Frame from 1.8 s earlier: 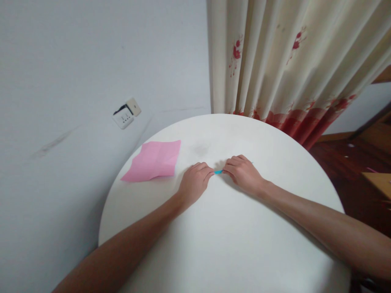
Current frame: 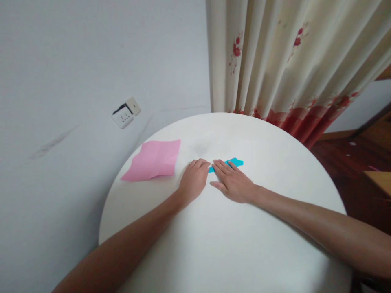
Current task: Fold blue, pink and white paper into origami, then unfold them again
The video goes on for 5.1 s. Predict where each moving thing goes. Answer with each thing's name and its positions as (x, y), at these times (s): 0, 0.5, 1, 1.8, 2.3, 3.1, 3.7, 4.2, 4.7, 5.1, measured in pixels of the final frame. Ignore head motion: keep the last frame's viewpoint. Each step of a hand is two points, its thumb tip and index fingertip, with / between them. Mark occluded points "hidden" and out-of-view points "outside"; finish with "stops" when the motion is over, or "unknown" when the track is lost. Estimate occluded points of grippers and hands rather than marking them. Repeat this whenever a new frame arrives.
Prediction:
blue paper airplane: (225, 165) (225, 162) (223, 163) (225, 161) (226, 161) (226, 160) (226, 160) (231, 158) stops
left hand: (208, 170)/(212, 166) (217, 180)/(216, 164) (207, 190)/(194, 174) (216, 184)/(213, 166) unknown
right hand: (213, 184)/(212, 165) (217, 178)/(214, 162) (217, 179)/(215, 163) (217, 176)/(215, 162) (234, 158)/(244, 147) (218, 176)/(217, 162) (239, 153)/(250, 141) (216, 178)/(213, 163) (246, 148)/(250, 141) (219, 172)/(216, 158)

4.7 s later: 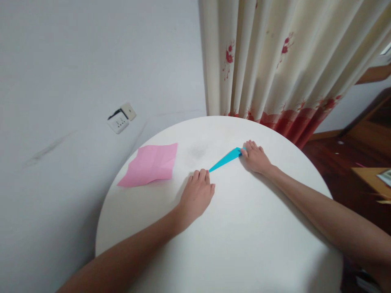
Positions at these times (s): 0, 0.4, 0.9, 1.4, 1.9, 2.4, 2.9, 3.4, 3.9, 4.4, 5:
blue paper airplane: (227, 158) (228, 158) (227, 159) (226, 158) (225, 156) (219, 154) (221, 155) (223, 155) (224, 153) (226, 145) (250, 132)
left hand: (213, 184)/(210, 173) (213, 184)/(210, 173) (208, 187)/(204, 182) (209, 176)/(209, 168) (206, 174)/(210, 170) (214, 179)/(218, 174) (220, 185)/(228, 171) (218, 181)/(223, 174) (214, 177)/(220, 177) stops
right hand: (242, 150)/(245, 143) (217, 174)/(213, 160) unknown

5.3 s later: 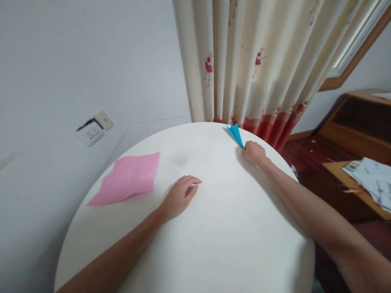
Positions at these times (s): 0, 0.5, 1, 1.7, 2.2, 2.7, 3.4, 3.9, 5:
pink paper sheet: (128, 177) (128, 177) (128, 177) (128, 177) (128, 177) (127, 181) (144, 173) (203, 182) (196, 193)
left hand: (196, 186)/(202, 184) (196, 186)/(202, 185) (192, 183)/(198, 178) (190, 187)/(192, 175) (181, 188)/(184, 172) (136, 195)/(147, 175) (156, 175)/(159, 168) (205, 198)/(212, 186) (177, 175)/(186, 174)
right hand: (245, 150)/(246, 149) (247, 148)/(247, 147) (226, 150)/(223, 150) (203, 183)/(199, 171) (203, 184)/(199, 172) (204, 184)/(199, 172) (206, 169)/(204, 164) (215, 170)/(213, 160) (201, 206)/(198, 204)

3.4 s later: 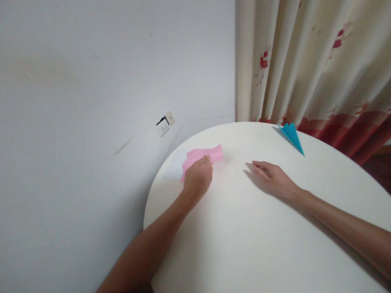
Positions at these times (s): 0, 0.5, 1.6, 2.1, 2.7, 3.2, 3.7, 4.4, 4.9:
pink paper sheet: (200, 161) (252, 181) (245, 188) (247, 185) (245, 182) (239, 172) (239, 170) stops
left hand: (209, 164)/(210, 159) (254, 197)/(262, 186) (227, 168)/(235, 168) (249, 193)/(251, 181) (244, 186)/(246, 172) (236, 174)/(239, 163) (238, 170)/(241, 161) unknown
right hand: (255, 168)/(251, 163) (264, 172)/(261, 161) (249, 202)/(244, 200) (262, 173)/(252, 165) (244, 182)/(243, 167) (240, 171)/(239, 159) (241, 168)/(241, 156) unknown

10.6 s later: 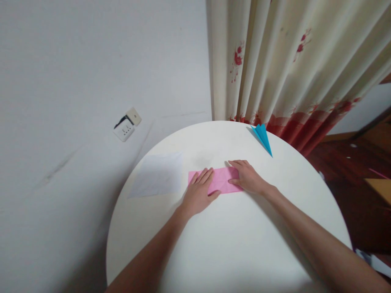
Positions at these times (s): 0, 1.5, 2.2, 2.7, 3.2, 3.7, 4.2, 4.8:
pink paper sheet: (216, 181) (210, 182) (211, 183) (211, 183) (210, 183) (211, 184) (213, 190) (210, 191)
left hand: (219, 192)/(216, 172) (217, 188)/(217, 172) (218, 188)/(220, 175) (218, 189)/(213, 168) (217, 189)/(214, 172) (217, 190)/(218, 175) (224, 199)/(223, 181) (217, 196)/(214, 176)
right hand: (230, 180)/(228, 162) (236, 189)/(231, 165) (225, 178)/(231, 162) (214, 171)/(222, 154) (226, 184)/(230, 161) (238, 189)/(238, 168) (231, 189)/(228, 176) (223, 198)/(215, 189)

